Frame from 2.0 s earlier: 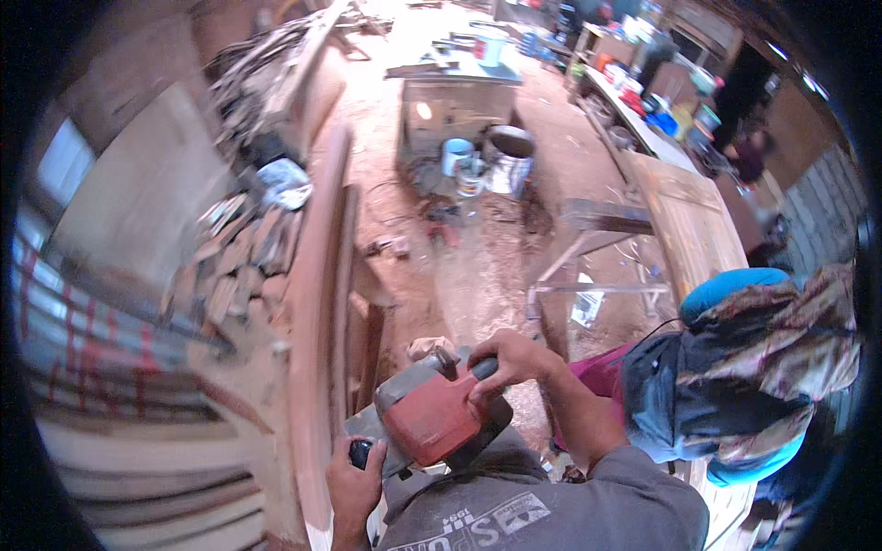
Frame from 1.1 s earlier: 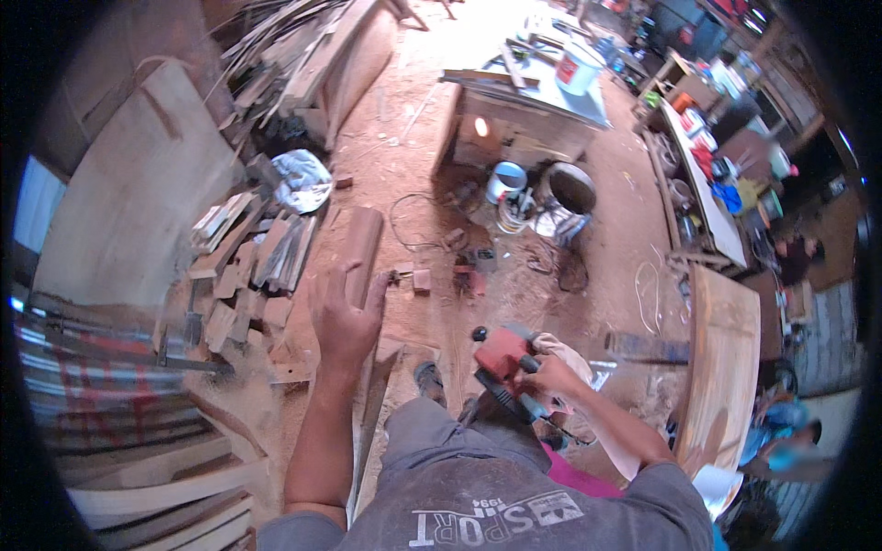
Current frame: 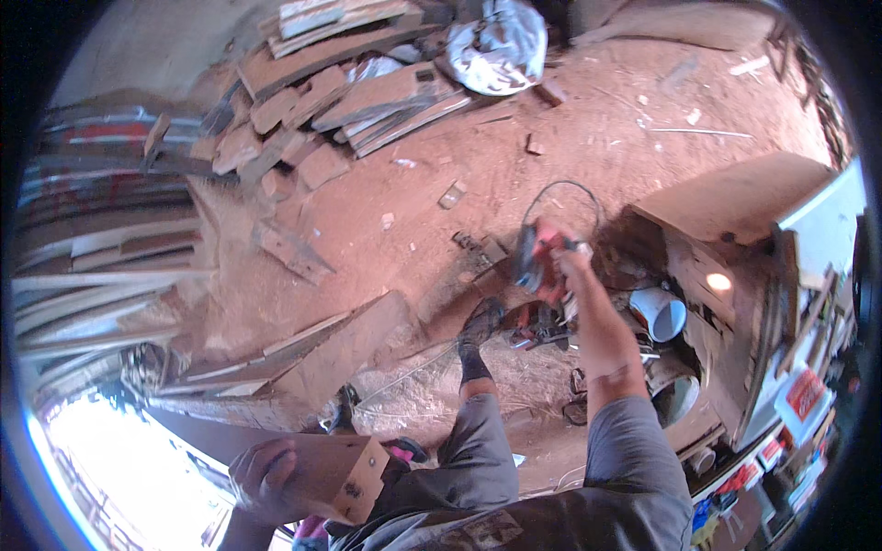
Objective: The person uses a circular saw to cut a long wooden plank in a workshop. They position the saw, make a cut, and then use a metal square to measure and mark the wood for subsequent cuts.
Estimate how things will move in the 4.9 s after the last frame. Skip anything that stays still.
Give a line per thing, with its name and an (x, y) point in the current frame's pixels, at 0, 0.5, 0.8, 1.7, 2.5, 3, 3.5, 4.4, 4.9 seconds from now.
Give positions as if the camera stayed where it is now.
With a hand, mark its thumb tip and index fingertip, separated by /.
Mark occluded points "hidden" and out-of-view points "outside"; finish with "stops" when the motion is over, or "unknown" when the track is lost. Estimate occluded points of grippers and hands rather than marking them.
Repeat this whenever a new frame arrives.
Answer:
red and grey electric planer: (543, 259) (606, 200) (616, 205) stops
long notched wooden plank: (220, 444) (247, 449) (248, 449) (220, 434) stops
white power strip: hidden hidden hidden (341, 416) (341, 416) (339, 433) (318, 456) (435, 467) (342, 403)
black power cord with plug: (523, 260) (523, 260) (523, 260) (523, 260) (435, 338) (446, 413) (414, 405) (424, 492) (432, 453)
left hand: (329, 482)/(290, 452) (329, 490)/(311, 458) (341, 490)/(318, 458) (423, 457)/(413, 447) (415, 452)/(410, 444) (372, 433)/(383, 415) (402, 480)/(410, 467) (443, 468)/(435, 451) (340, 437)/(349, 434)
right hand: (552, 250)/(554, 245) (603, 221)/(620, 216) (534, 331)/(541, 330) (453, 375)/(462, 365) (443, 368)/(431, 344) (445, 447)/(452, 439) (364, 413)/(385, 427) (417, 530)/(416, 516) (406, 517)/(412, 505)

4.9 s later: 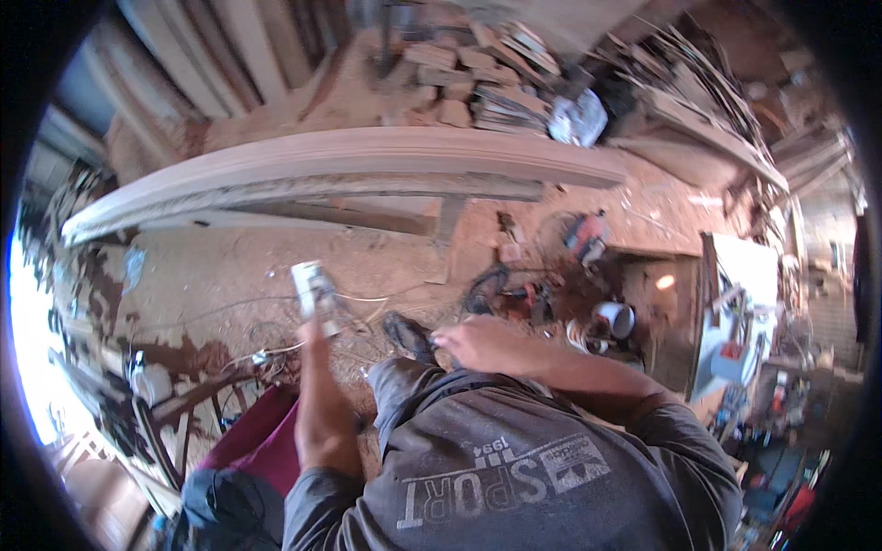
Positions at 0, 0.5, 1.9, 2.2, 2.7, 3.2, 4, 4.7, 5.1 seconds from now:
long notched wooden plank: (331, 149) (331, 149) (368, 164) (347, 160) (340, 156) (326, 162) (217, 179) stops
white power strip: (314, 295) (246, 303) hidden hidden hidden hidden (352, 349) stops
black power cord with plug: (475, 289) (637, 270) (535, 229) stops
circular saw with red handle: (531, 298) (531, 298) (531, 298) (531, 298) (531, 298) (531, 298) (531, 298) (530, 301) (551, 304)
thin dark metal square: hidden hidden hidden hidden hidden (730, 317) (519, 317) hidden hidden
short wooden stick: hidden hidden hidden hidden hidden hidden (502, 304) (376, 380) (392, 397)
left hand: (323, 302)/(328, 310) (263, 315)/(248, 324) (529, 176)/(515, 125) (520, 174)/(510, 126) (462, 161)/(460, 116) (453, 157)/(443, 106) (513, 345)/(492, 328) (386, 387)/(378, 393) (414, 422)/(409, 428)
right hand: (449, 337)/(449, 335) (722, 196)/(720, 192) (604, 332)/(598, 339) (624, 331)/(617, 335) (729, 324)/(724, 325) (729, 311)/(726, 312) (547, 325)/(532, 334) (523, 298)/(519, 295) (544, 312)/(537, 312)

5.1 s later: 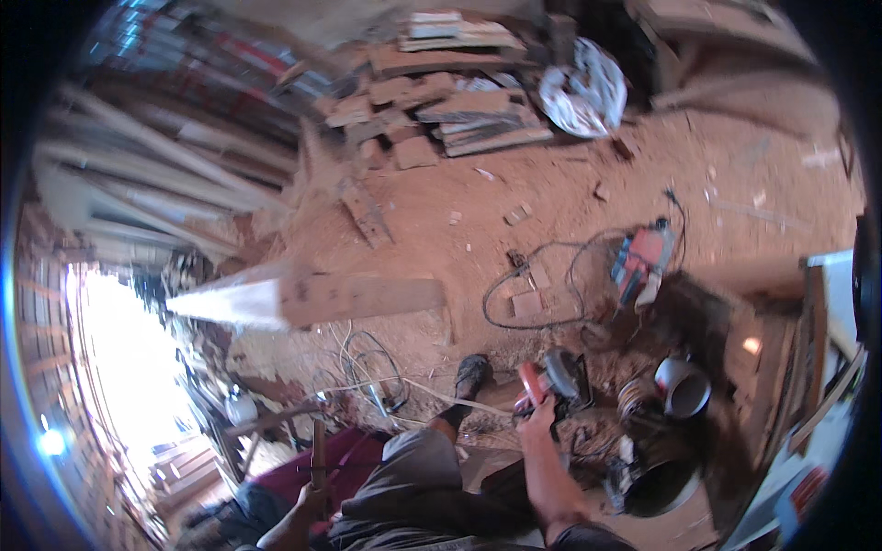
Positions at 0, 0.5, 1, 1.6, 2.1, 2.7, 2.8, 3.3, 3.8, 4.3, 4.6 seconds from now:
long notched wooden plank: (255, 300) (255, 300) (255, 300) (255, 300) (255, 300) (255, 300) (255, 300) (196, 297) (200, 288) (191, 297) (173, 313)
circular saw with red handle: (554, 383) (462, 389) (257, 393) (212, 378) (206, 359) (200, 354) (197, 355) (194, 351) (197, 351) (192, 354) (181, 351)
thin dark metal square: hidden (341, 441) (262, 458) (219, 407) (203, 374) (199, 365) (196, 365) (191, 360) (194, 358) (191, 362) (182, 359)
short wooden stick: (318, 461) (326, 449) (257, 464) (219, 416) (205, 386) (198, 379) (195, 379) (190, 373) (192, 370) (191, 375) (184, 372)
left hand: (331, 485)/(328, 488) (348, 465)/(351, 469) (266, 464)/(274, 463) (221, 405)/(225, 394) (203, 376)/(213, 372) (200, 365)/(205, 365) (198, 364)/(201, 365) (192, 360)/(197, 361) (193, 358)/(200, 361) (190, 358)/(197, 363) (182, 357)/(189, 358)
right hand: (550, 389)/(538, 390) (454, 387)/(430, 379) (266, 395)/(272, 404) (211, 368)/(218, 374) (214, 353)/(222, 351) (183, 333)/(179, 321) (180, 314)/(172, 298) (196, 309)/(192, 292) (195, 304)/(198, 277) (192, 309)/(189, 284) (187, 332)/(188, 311)

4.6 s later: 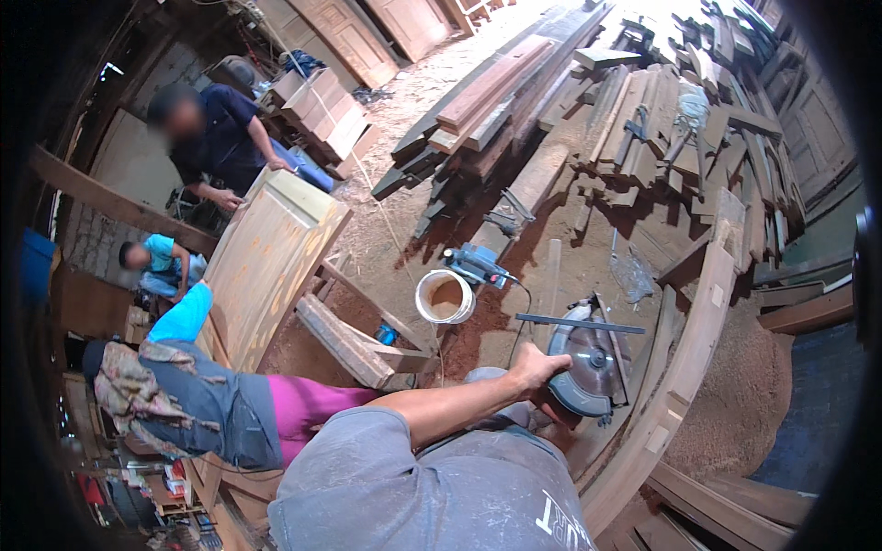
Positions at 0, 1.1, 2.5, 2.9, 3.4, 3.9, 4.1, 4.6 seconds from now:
long notched wooden plank: (664, 420) (658, 417) (636, 499) stops
circular saw with red handle: (584, 369) (564, 371) (711, 457) (687, 460) (687, 458) (688, 460) (687, 456) (699, 454)
thin dark metal square: (579, 324) (561, 324) (742, 397) (723, 416) (729, 315) (715, 324) stops
short wooden stick: (551, 287) (532, 285) hidden (728, 369) (719, 295) (716, 303) (710, 313) (710, 313)
left hand: (569, 361)/(555, 368) (549, 365)/(534, 372) (707, 442)/(697, 396) (692, 442)/(682, 411) (719, 326)/(699, 318) (706, 335)/(692, 305) (722, 346)/(709, 314) (673, 490)/(679, 481)
right hand: (565, 473)/(610, 472) (551, 448)/(589, 439) (721, 515)/(716, 473) (683, 503)/(685, 488) (675, 505)/(677, 502) (674, 508)/(674, 502) (671, 502)/(671, 501) (644, 516)/(623, 502)

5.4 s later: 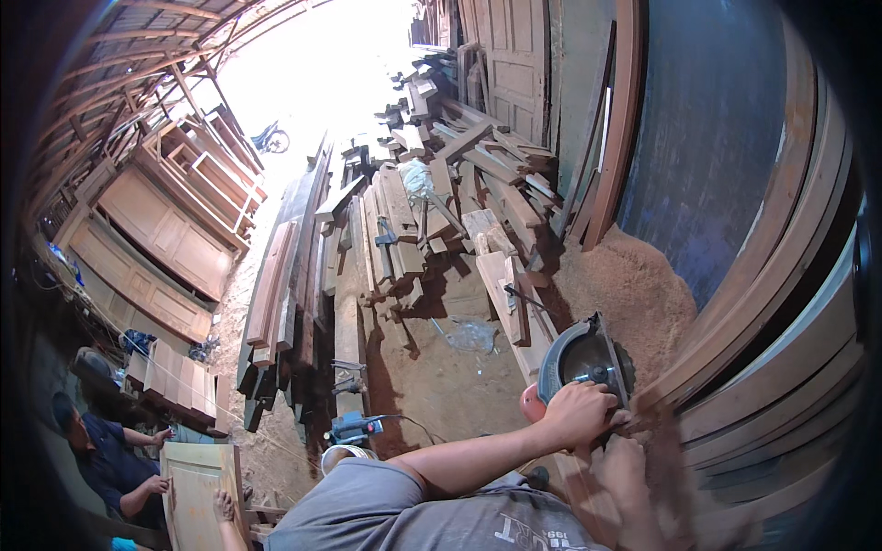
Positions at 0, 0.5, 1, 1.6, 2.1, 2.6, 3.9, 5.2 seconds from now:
left hand: (629, 417)/(604, 412) (629, 417)/(603, 406) (628, 416)/(598, 410) (626, 415)/(602, 412) (626, 415)/(601, 412) (624, 416)/(607, 411) (625, 430)/(586, 411) (609, 423)/(606, 395)
right hand: (597, 449)/(602, 454) (611, 436)/(602, 451) (591, 440)/(598, 451) (619, 426)/(606, 435) (612, 436)/(588, 445) (605, 435)/(600, 445) (621, 429)/(627, 428) (653, 392)/(650, 392)

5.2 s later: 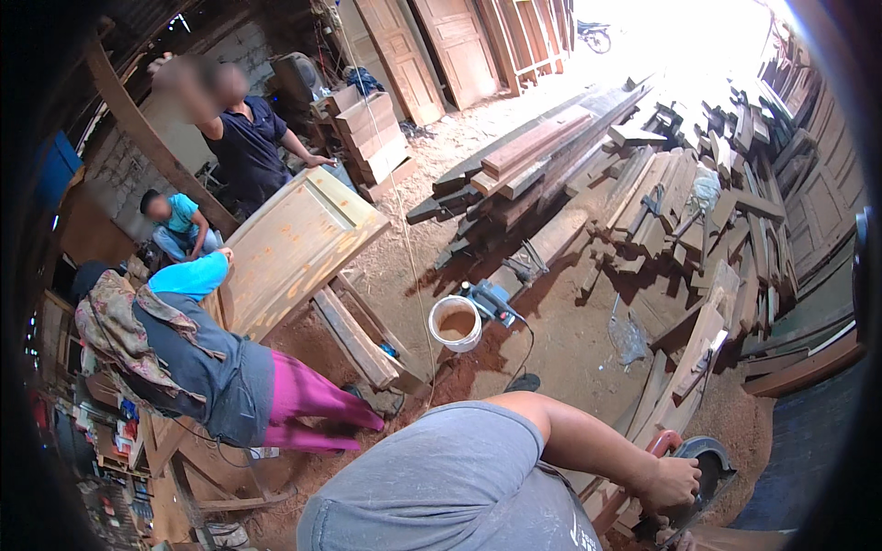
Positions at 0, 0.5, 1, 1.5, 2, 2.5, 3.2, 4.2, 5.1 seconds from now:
circular saw with red handle: (685, 479) (686, 482) (675, 507) (674, 521) (665, 514) (681, 497) (686, 475) (675, 495) (713, 499)
left hand: (653, 520)/(674, 501) (643, 518)/(674, 495) (643, 412)/(652, 392) (541, 361)/(533, 351) (577, 381)/(571, 370) (566, 376)/(558, 365) (480, 395)/(469, 401) (660, 338)/(660, 344) (669, 502)/(682, 500)
right hand: (687, 535)/(681, 532) (706, 506)/(706, 514) (717, 498)/(713, 520) (723, 508)/(715, 537) (706, 536)/(691, 549) (755, 480)/(751, 497) (754, 439)/(758, 456) (718, 510)/(720, 521) outside

